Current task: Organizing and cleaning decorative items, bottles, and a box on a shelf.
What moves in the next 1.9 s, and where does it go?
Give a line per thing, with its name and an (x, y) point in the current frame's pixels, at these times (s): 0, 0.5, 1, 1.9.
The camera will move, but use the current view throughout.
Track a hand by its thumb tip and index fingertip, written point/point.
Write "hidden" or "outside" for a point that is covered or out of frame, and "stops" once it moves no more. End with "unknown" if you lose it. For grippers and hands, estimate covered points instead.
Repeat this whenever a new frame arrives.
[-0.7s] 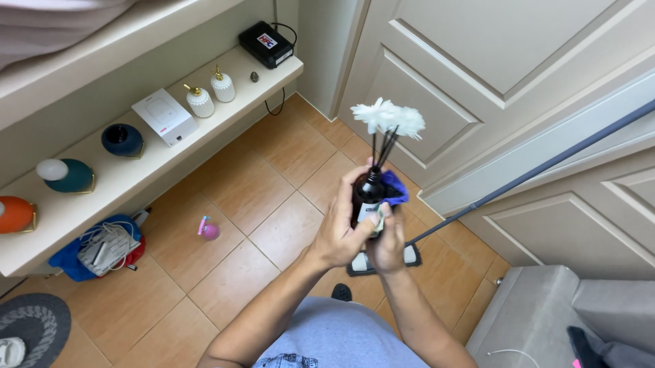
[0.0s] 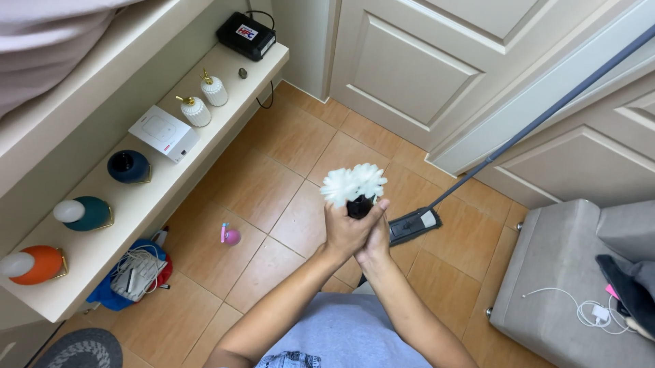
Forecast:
dark reed diffuser bottle with white flowers: (358, 208) (369, 202) (379, 171) (401, 176)
purple and black cleaning cloth: (387, 219) (367, 239) (419, 201) (435, 181)
left hand: (390, 208)/(377, 188) (390, 199)/(384, 188) (398, 164)/(388, 165) (414, 167)/(409, 154)
right hand: (385, 201)/(361, 191) (380, 193)/(361, 193) (414, 193)/(401, 197) (440, 188)/(420, 167)

